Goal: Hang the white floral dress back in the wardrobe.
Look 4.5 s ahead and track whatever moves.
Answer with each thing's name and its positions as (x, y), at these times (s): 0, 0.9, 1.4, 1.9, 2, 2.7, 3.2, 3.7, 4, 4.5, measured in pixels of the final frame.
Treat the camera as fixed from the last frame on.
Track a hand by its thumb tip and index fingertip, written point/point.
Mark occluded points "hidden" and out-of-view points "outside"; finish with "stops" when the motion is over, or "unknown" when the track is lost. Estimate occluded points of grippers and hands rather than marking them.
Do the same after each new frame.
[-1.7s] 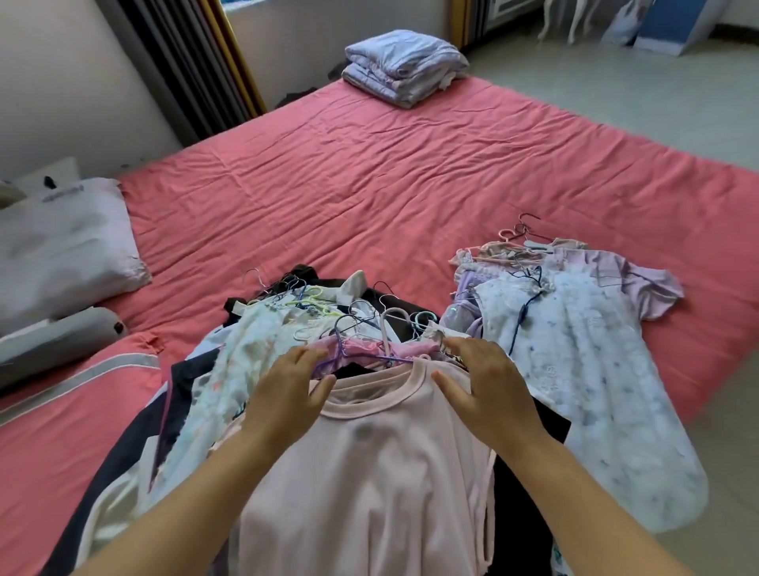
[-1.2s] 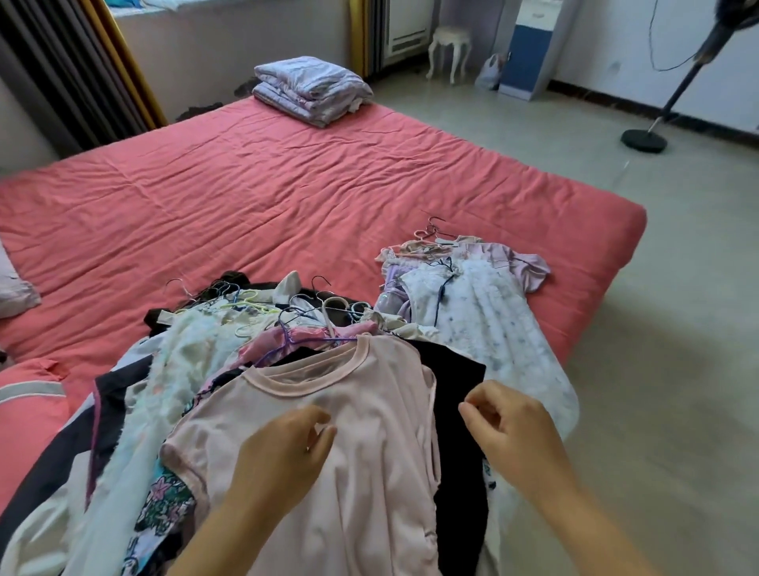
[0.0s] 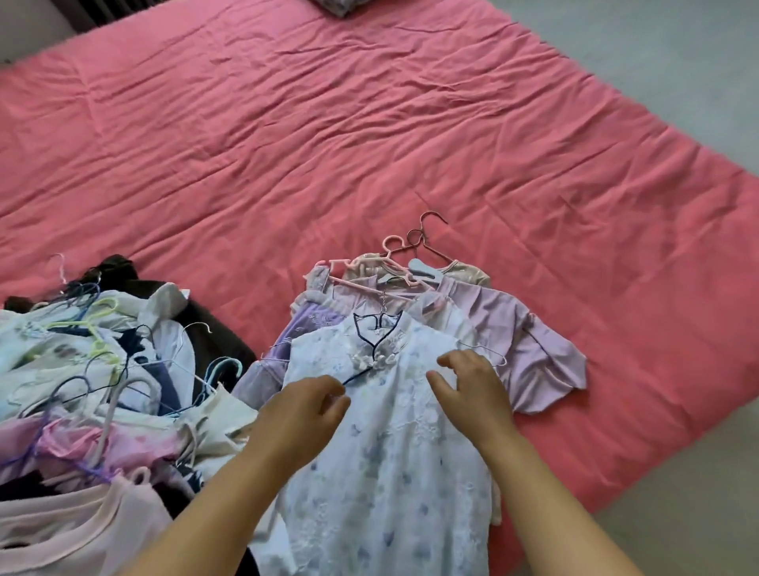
white floral dress on wire hanger: (389, 469) (390, 434) (375, 543) hidden hidden hidden hidden hidden hidden hidden
left hand: (346, 393)/(348, 391) (349, 341)/(336, 315) (292, 408)/(302, 378) unknown
right hand: (430, 367)/(438, 356) (429, 318)/(436, 318) (442, 451)/(452, 439) unknown

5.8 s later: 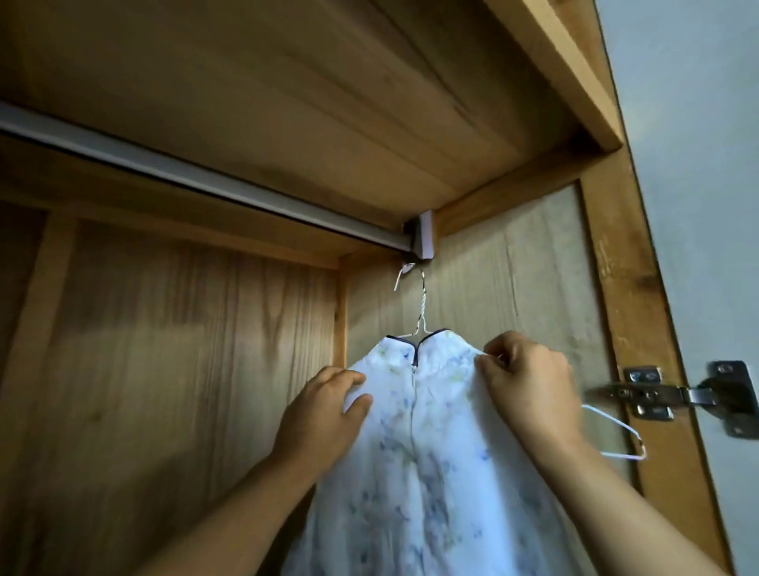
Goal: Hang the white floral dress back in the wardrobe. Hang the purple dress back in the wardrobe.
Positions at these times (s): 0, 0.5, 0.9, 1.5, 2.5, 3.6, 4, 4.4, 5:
white floral dress on wire hanger: (427, 475) (423, 373) (421, 381) (427, 430) (427, 430) hidden hidden hidden hidden
left hand: (373, 395)/(366, 380) (378, 326)/(374, 312) (376, 337)/(375, 325) (396, 368)/(393, 355) unknown
right hand: (483, 356)/(484, 356) (478, 264)/(477, 262) (461, 286)/(458, 282) (445, 335)/(459, 319) unknown

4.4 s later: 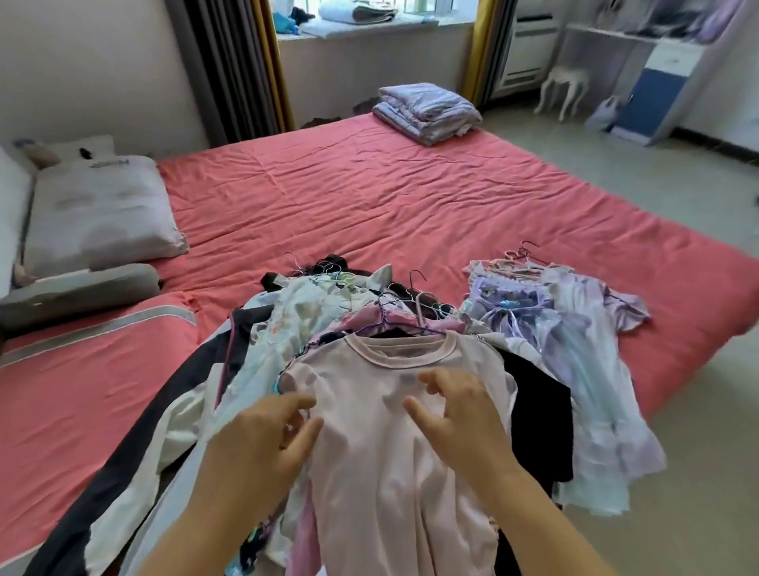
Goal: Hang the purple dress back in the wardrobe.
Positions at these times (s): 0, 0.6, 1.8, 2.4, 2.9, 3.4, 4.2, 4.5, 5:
purple dress on pink hanger: (575, 386) (575, 386) (575, 386) (526, 399) (531, 399) (524, 389) (565, 299) (639, 229) (654, 249)
left hand: (322, 422)/(322, 406) (457, 303)/(455, 302) (523, 305)/(519, 300) (503, 320)/(505, 317) (525, 309)/(509, 321) (515, 301)/(500, 295) (579, 159)/(586, 114) (664, 11)/outside outside
right hand: (404, 394)/(415, 376) (510, 308)/(515, 302) (549, 346)/(563, 328) (563, 297)/(571, 307) (530, 300)/(544, 286) (537, 301)/(556, 283) (649, 182)/(709, 136) outside unknown

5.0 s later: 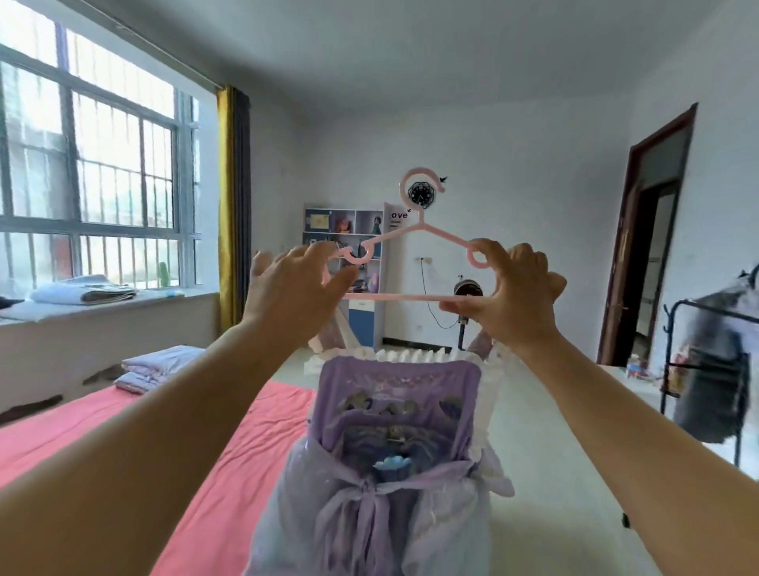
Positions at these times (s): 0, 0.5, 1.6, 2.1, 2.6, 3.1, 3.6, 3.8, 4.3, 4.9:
purple dress on pink hanger: (391, 487) outside hidden hidden hidden hidden hidden hidden hidden hidden
left hand: (357, 259)/(337, 237) (486, 501)/(464, 507) unknown
right hand: (435, 300)/(472, 251) outside/(634, 468) unknown

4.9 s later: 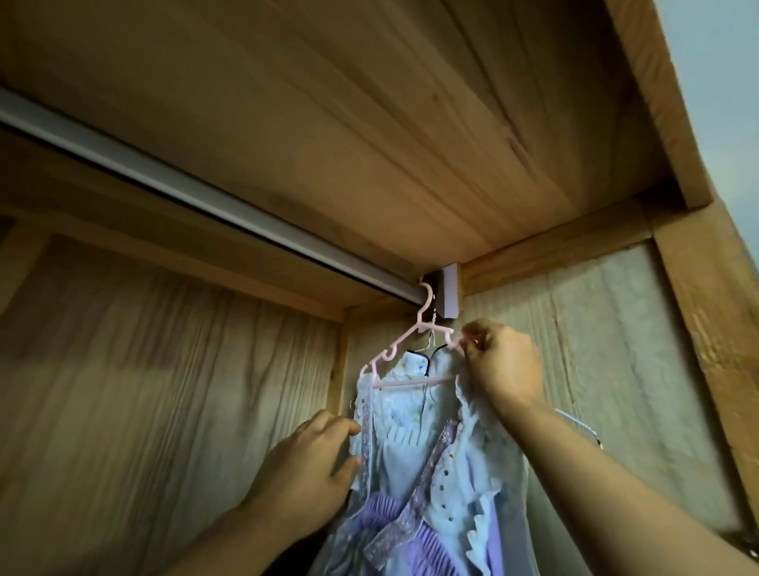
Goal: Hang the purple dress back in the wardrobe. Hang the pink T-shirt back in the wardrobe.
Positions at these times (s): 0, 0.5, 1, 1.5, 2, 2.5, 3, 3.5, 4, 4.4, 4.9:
purple dress on pink hanger: (427, 517) outside stops
left hand: (367, 441)/(371, 409) (407, 505)/(401, 471) outside unknown
right hand: (466, 340)/(462, 330) (485, 424)/(507, 375) unknown

